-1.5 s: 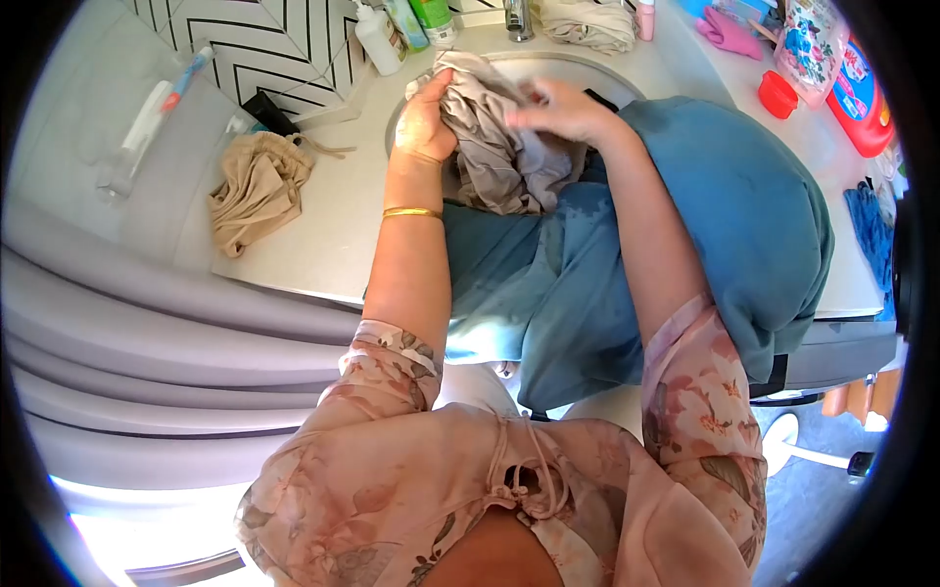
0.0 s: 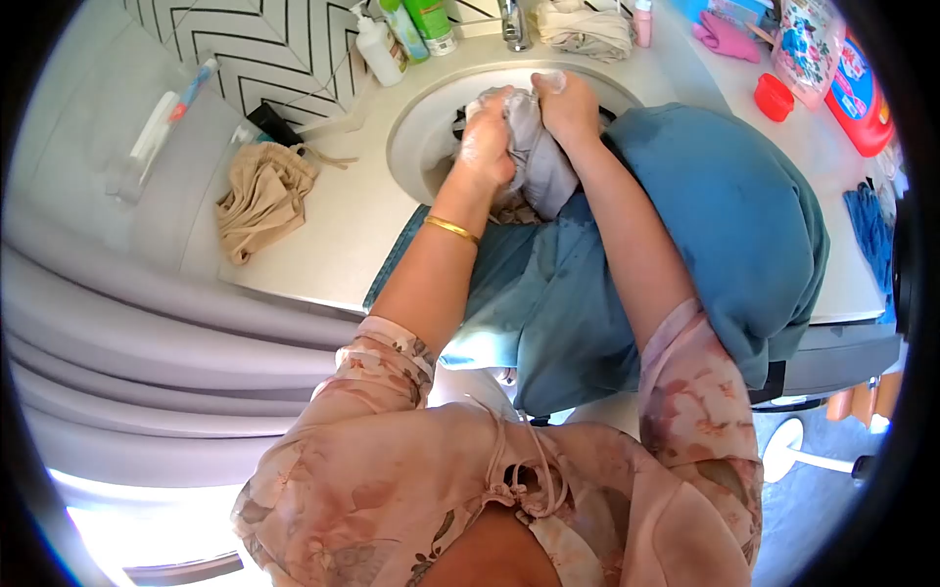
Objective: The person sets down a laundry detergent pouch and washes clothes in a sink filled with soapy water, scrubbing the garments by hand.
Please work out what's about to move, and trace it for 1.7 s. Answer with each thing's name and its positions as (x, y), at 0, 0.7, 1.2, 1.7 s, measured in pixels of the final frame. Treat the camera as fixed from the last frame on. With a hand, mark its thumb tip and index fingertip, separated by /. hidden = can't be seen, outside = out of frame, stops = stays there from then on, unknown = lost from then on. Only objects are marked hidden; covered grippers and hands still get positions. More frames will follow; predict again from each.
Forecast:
wet grey-beige garment: (532, 150) (495, 184) (504, 189) (526, 175)
left hand: (502, 92)/(524, 90) (438, 98)/(454, 92) (499, 99)/(514, 99) (507, 91)/(524, 92)
right hand: (537, 76)/(550, 85) (467, 135)/(463, 121) (468, 129)/(475, 119) (512, 91)/(522, 93)

